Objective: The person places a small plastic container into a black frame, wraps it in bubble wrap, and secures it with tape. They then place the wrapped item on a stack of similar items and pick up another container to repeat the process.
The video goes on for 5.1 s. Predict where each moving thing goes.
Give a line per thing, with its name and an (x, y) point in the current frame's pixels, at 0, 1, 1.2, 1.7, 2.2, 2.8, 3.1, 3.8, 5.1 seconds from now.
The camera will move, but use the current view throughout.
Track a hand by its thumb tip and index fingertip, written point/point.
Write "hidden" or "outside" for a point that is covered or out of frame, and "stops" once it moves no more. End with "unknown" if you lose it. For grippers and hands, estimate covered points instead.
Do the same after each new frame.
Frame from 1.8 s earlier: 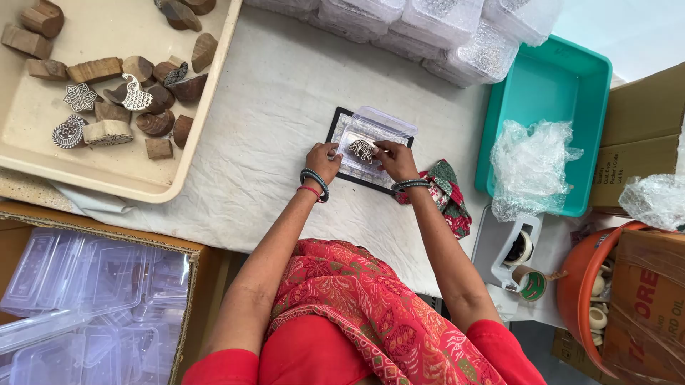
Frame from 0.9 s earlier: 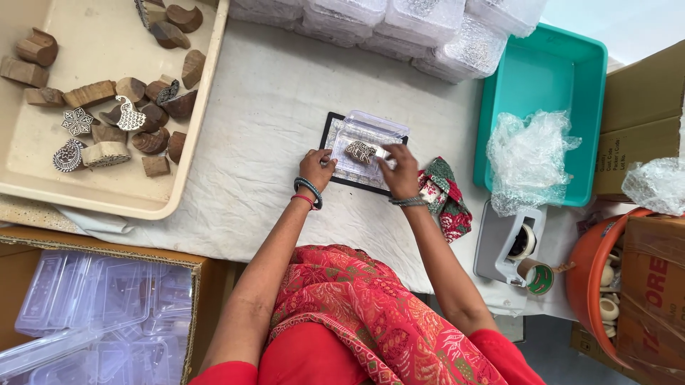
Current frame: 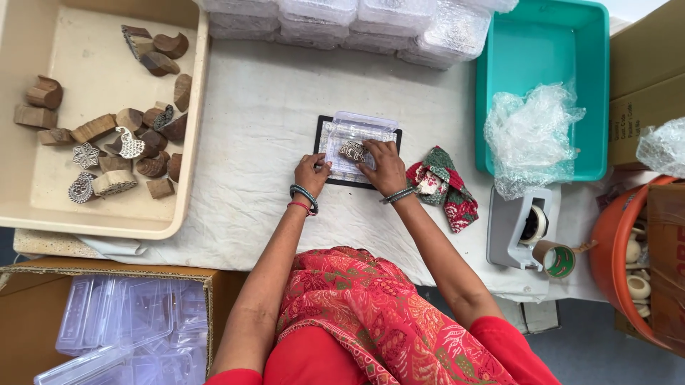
clear plastic lidded container: (359, 143) (359, 144) (359, 143) (361, 143) (358, 145) (356, 151) (355, 153) (354, 157) (360, 143)
left hand: (330, 163)/(326, 155) (331, 163)/(327, 155) (331, 164)/(327, 155) (336, 165)/(326, 154) (325, 129)/(321, 110) (335, 169)/(331, 147) (337, 176)/(332, 156) (335, 178)/(329, 161) (333, 158)/(328, 139)
right hand: (359, 166)/(364, 142) (361, 162)/(359, 140) (361, 162)/(363, 139) (387, 150)/(390, 145) (398, 137)/(396, 123) (377, 172)/(390, 146) (368, 179)/(386, 141) (366, 183)/(380, 145) (381, 152)/(393, 142)

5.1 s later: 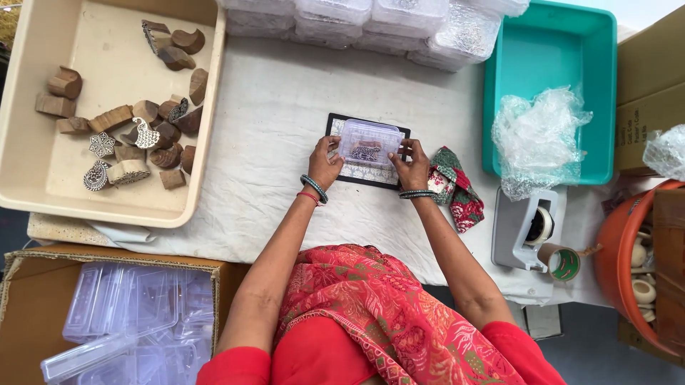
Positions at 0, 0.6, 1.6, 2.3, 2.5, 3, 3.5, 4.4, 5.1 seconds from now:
carved wooden printing block: (367, 151) (360, 147) (350, 154) (347, 157) (342, 158) (340, 156) (335, 156) (347, 154) (346, 151)
clear plastic lidded container: (369, 144) (356, 145) (342, 156) (344, 154) (339, 153) (335, 149) (330, 148) (347, 148) (348, 146)
red and green patterned cloth: (455, 188) (455, 188) (455, 188) (414, 183) (384, 160) (373, 151) (367, 152) (379, 174) (380, 147)
left hand: (343, 158)/(338, 140) (341, 157)/(339, 134) (316, 198)/(311, 187) (343, 172)/(331, 121) (339, 173)/(328, 124) (337, 176)/(330, 129) (337, 176)/(331, 130) (341, 175)/(334, 127) (355, 168)/(318, 125)
right hand: (390, 153)/(402, 143) (386, 152)/(397, 130) (384, 142)/(384, 137) (426, 182)/(425, 167) (385, 161)/(378, 142) (375, 157)/(369, 138) (373, 132)/(362, 127) (382, 159)/(390, 152) (389, 135)/(382, 123)

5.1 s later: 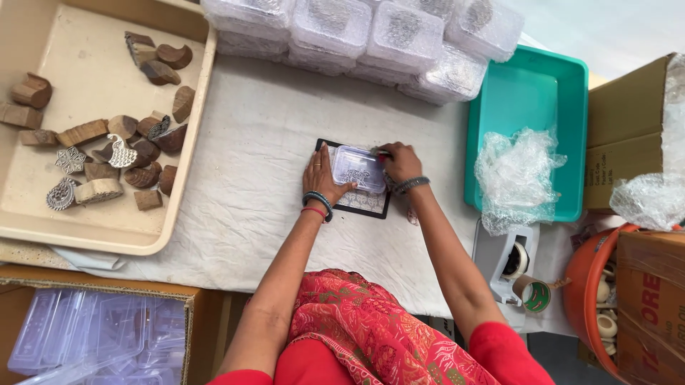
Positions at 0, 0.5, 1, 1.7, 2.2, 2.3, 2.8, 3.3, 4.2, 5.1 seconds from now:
red and green patterned cloth: (390, 171) (372, 145) (398, 204) (436, 229) stops
small bubble wrap sheet: (515, 181) (515, 181) (515, 181) (515, 181) (515, 181) (517, 169) (508, 191) (444, 205) (476, 168) (441, 172)
large crumpled bubble wrap: hidden hidden hidden hidden hidden hidden (557, 168) (520, 169) (554, 169) (563, 180)
left hand: (357, 187)/(321, 143) (356, 184)/(308, 140) (355, 187)/(335, 142) (319, 223)/(313, 207) (302, 223)/(304, 214) (301, 223)/(303, 215) (446, 219)/(436, 191) (422, 206)/(423, 196) (474, 152)/(462, 153) (430, 159)/(432, 157)
right hand: (392, 156)/(386, 143) (335, 161)/(331, 155) (391, 200)/(390, 187) (359, 200)/(368, 173) (484, 183)/(531, 169) (491, 193)/(531, 171) (480, 227)/(498, 210) (521, 180)/(553, 166) (579, 194)/(577, 193) (473, 160)/(493, 127)

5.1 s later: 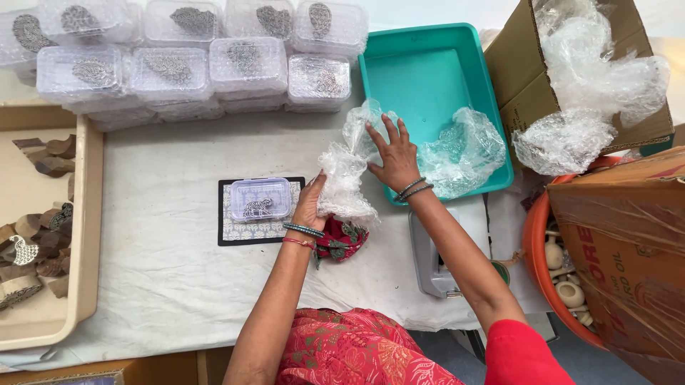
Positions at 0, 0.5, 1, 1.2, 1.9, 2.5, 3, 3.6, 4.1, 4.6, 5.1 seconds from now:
red and green patterned cloth: (340, 237) (340, 237) (340, 237) (340, 237) (321, 242) (384, 214) (357, 249) stops
small bubble wrap sheet: (345, 182) (407, 143) (340, 200) (292, 235) (229, 263) (230, 296) (255, 287) (264, 267) (246, 272) (279, 242) (252, 272)
large crumpled bubble wrap: (460, 155) (495, 112) (434, 161) stops
left hand: (323, 174)/(333, 169) (396, 146)/(382, 140) (334, 205)/(339, 191) (284, 235)/(286, 216) (196, 273)/(205, 262) (196, 283)/(212, 273) (265, 296)/(247, 261) (211, 256)/(221, 252) (237, 263)/(234, 251) (228, 253)/(229, 246) (245, 269)/(238, 243)
right hand: (368, 162)/(368, 125) (522, 130)/(526, 115) (355, 260)/(346, 246) (337, 235)/(345, 216) (329, 230)/(336, 223) (385, 229)/(399, 208) (271, 271)/(249, 259) (316, 224)/(314, 235) (252, 254)/(246, 241) (338, 190)/(336, 200) (261, 249)/(255, 239)

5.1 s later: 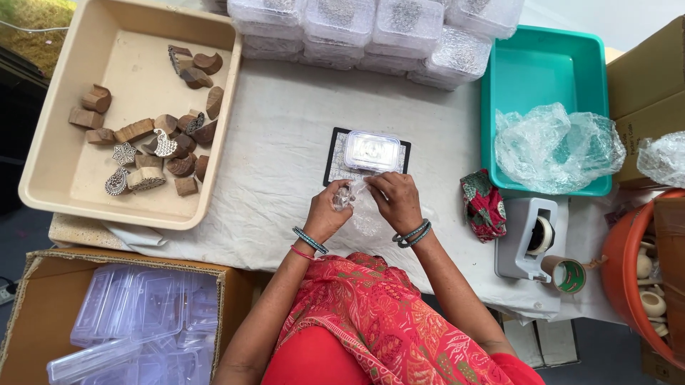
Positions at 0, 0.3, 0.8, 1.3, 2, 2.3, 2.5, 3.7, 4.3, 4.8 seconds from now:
small bubble wrap sheet: (362, 209) (350, 203) (365, 211) (357, 210) (352, 189) (329, 170) (321, 166) (341, 165) (376, 173) (374, 168)
left hand: (352, 206)/(349, 182) (354, 205)/(344, 174) (322, 200)/(329, 187) (333, 188)/(343, 186) (306, 177)/(310, 178) (277, 166)/(283, 168) (283, 169)/(290, 169) (277, 153)/(284, 141) (348, 175)/(350, 182) (339, 176)/(335, 174)
right hand: (370, 191)/(368, 181) (353, 202)/(354, 184) (420, 158)/(419, 162) (369, 173)/(381, 137) (402, 154)/(401, 156) (423, 147)/(420, 154) (404, 149)/(403, 142) (349, 180)/(350, 166) (415, 177)/(413, 178) (420, 176)/(417, 181)

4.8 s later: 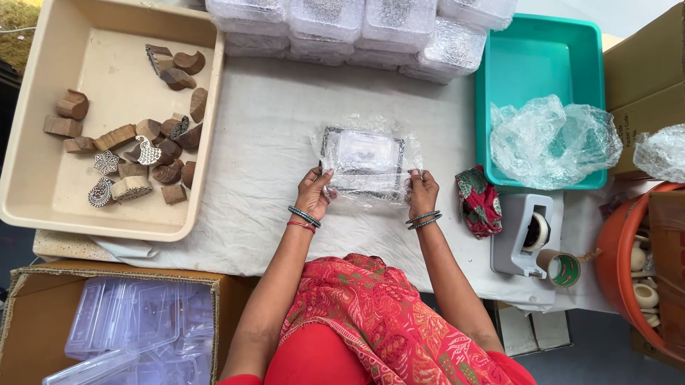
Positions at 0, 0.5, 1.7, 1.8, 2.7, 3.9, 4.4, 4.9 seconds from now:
left hand: (331, 172)/(326, 170) (326, 163)/(320, 165) (328, 160)/(328, 155) (331, 163)/(329, 154) (327, 141)/(326, 138) (333, 188)/(325, 131) (366, 182)/(361, 134) (351, 185)/(366, 137)
right hand: (413, 169)/(410, 174) (422, 169)/(414, 175) (375, 172)/(372, 157) (359, 172)/(364, 149) (353, 175)/(366, 143) (393, 183)/(408, 147) (379, 162)/(382, 148) (372, 193)/(381, 139)

